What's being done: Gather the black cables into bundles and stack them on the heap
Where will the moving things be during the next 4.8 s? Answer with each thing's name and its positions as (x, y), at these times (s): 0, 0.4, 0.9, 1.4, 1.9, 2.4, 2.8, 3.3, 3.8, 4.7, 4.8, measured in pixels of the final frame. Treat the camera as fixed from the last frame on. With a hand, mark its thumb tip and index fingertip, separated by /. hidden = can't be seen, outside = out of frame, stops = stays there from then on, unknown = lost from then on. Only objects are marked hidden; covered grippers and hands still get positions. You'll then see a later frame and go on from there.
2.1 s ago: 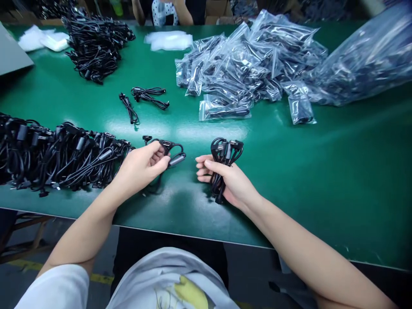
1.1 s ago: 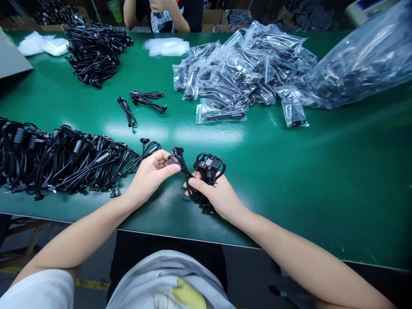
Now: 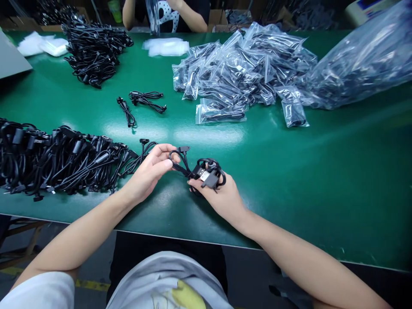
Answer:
bundle of black cables: (207, 176) (195, 198) (206, 180) (196, 198) (191, 201) (218, 169) (216, 172) (216, 175) (220, 164) (222, 163) (219, 164)
folded black USB cable: (184, 167) (177, 173) (176, 172) (180, 171) (178, 170) (199, 154) (191, 159) (195, 166) (208, 156) (212, 158) (209, 159)
left hand: (175, 161)/(174, 151) (175, 157)/(174, 154) (170, 151)/(170, 151) (173, 159)/(171, 144) (171, 166)/(174, 140) (193, 182)/(190, 178) (195, 184)/(188, 182) (200, 192)/(197, 193) (198, 195)/(193, 189) (197, 195)/(192, 192) (197, 197)/(192, 193)
right hand: (191, 181)/(196, 180) (197, 189)/(192, 190) (186, 184)/(188, 183) (199, 184)/(194, 188) (191, 188)/(190, 190) (201, 164)/(200, 169) (195, 173)/(196, 169) (194, 178)/(199, 180) (202, 162)/(208, 169) (207, 163)/(206, 166) (208, 160)/(203, 159)

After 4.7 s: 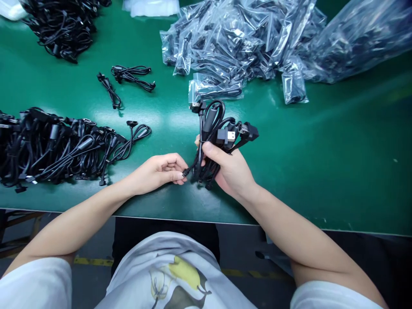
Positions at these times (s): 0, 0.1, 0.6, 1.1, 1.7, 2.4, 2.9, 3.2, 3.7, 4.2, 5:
bundle of black cables: (216, 142) (212, 143) (214, 147) (199, 164) (197, 167) (193, 170) (195, 160) (194, 161) (193, 160) (193, 165) (221, 141)
folded black USB cable: (130, 142) (130, 142) (140, 134) (175, 157) (173, 164) (170, 171) (180, 159) (179, 161) (178, 160) (176, 164) (206, 139)
left hand: (190, 178)/(185, 175) (190, 179)/(185, 176) (146, 142)/(140, 136) (176, 147)/(168, 145) (167, 144)/(171, 143) (168, 150)/(167, 142) (152, 128)/(160, 131) (166, 146)/(170, 137) (162, 145)/(171, 135) (163, 144)/(171, 135) (189, 171)/(183, 170)
right hand: (200, 143)/(199, 147) (201, 140)/(196, 140) (193, 149)/(197, 146) (175, 173)/(177, 167) (177, 182)/(175, 173) (176, 187)/(176, 178) (180, 174)/(190, 174) (176, 179)/(190, 178) (173, 179)/(190, 178) (175, 177)/(177, 168) (202, 139)/(202, 134)

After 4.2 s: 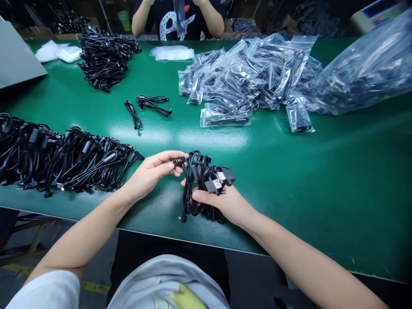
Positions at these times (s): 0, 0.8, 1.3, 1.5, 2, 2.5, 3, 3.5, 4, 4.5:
bundle of black cables: (205, 185) (230, 165) (228, 165) (228, 165) (231, 162) (232, 161) (227, 167) (212, 177) (214, 179) (210, 181)
folded black USB cable: (189, 183) (217, 162) (214, 162) (215, 162) (218, 161) (218, 160) hidden hidden hidden hidden
folded black USB cable: hidden hidden hidden hidden hidden hidden hidden (107, 163) (193, 173) (191, 174)
left hand: (178, 164)/(186, 156) (200, 190)/(194, 189) (200, 185)/(197, 189) (200, 187)/(196, 187) (186, 184)/(190, 181) (181, 181)/(187, 182) (153, 171)/(154, 158) (111, 157)/(112, 152) (189, 168)/(184, 155) (187, 164)/(178, 159)
right hand: (188, 194)/(189, 186) (214, 162)/(213, 157) (212, 162)/(211, 159) (213, 162)/(211, 159) (214, 162)/(215, 157) (213, 164)/(213, 158) (209, 167)/(212, 160) (197, 172)/(197, 169) (193, 179)/(196, 172) (193, 183)/(193, 181)

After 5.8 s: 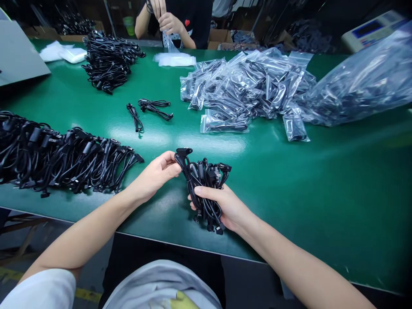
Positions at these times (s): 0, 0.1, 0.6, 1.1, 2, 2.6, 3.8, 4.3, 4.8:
bundle of black cables: (207, 191) (206, 191) (206, 188) (216, 175) (212, 182) (204, 185) (220, 173) (228, 168) (235, 169)
folded black USB cable: (191, 180) (189, 182) (190, 183) (197, 167) (192, 172) (189, 184) (204, 171) (217, 169) (218, 168)
left hand: (188, 165)/(182, 164) (188, 163)/(179, 166) (187, 164)/(182, 166) (179, 159)/(183, 145) (173, 155)/(182, 145) (187, 163)/(192, 157) (205, 199)/(208, 202) (208, 214)/(203, 195) (206, 201)/(204, 195)
right hand: (192, 189)/(193, 190) (191, 190)/(193, 190) (191, 187)/(195, 189) (202, 180)/(206, 179) (195, 182)/(200, 183) (190, 192)/(193, 183) (210, 175)/(207, 168) (214, 168)/(213, 164) (216, 174)/(215, 168)

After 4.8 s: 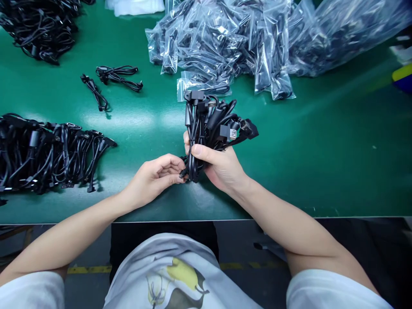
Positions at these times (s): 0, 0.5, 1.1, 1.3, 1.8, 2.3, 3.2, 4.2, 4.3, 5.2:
bundle of black cables: (209, 135) (212, 133) (198, 148) (196, 148) (197, 147) (201, 143) (201, 143) (143, 104) (132, 99) (99, 90)
left hand: (186, 177)/(184, 171) (184, 175)/(182, 170) (183, 167)/(173, 167) (184, 167)/(173, 167) (184, 170)/(175, 167) (182, 171)/(175, 166) (182, 171)/(175, 168) (171, 177)/(171, 180) (171, 176)/(171, 179) (175, 174)/(175, 176)
right hand: (188, 144)/(189, 138) (189, 149)/(188, 140) (182, 142)/(185, 144) (181, 142)/(185, 143) (182, 142)/(186, 141) (186, 139)/(188, 137) (186, 140)/(188, 138) (139, 119)/(139, 104) (134, 109)/(129, 93) (90, 108)/(95, 68)

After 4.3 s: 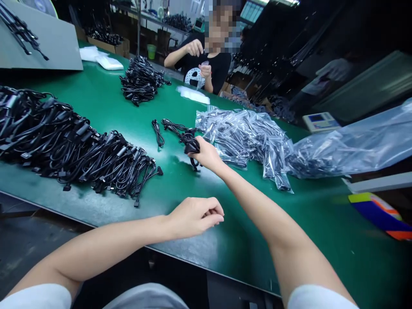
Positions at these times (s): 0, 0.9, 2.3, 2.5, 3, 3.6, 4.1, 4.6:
bundle of black cables: (192, 149) (165, 130) (170, 119) stops
folded black USB cable: hidden hidden hidden (157, 180) (200, 192) (219, 191) (217, 196) (218, 197)
left hand: (223, 218)/(221, 221) (219, 217)/(217, 219) (190, 179)/(194, 171) (155, 191)/(150, 181) (189, 201)/(187, 198) (207, 189)/(202, 193) (218, 195)/(209, 187) (215, 192)/(208, 183)
right hand: (190, 155)/(191, 145) (153, 138)/(169, 118) (160, 183)/(150, 176) (171, 188)/(163, 190) (203, 195)/(199, 193) (217, 192)/(210, 192) (211, 205)/(212, 206) (213, 206)/(215, 208)

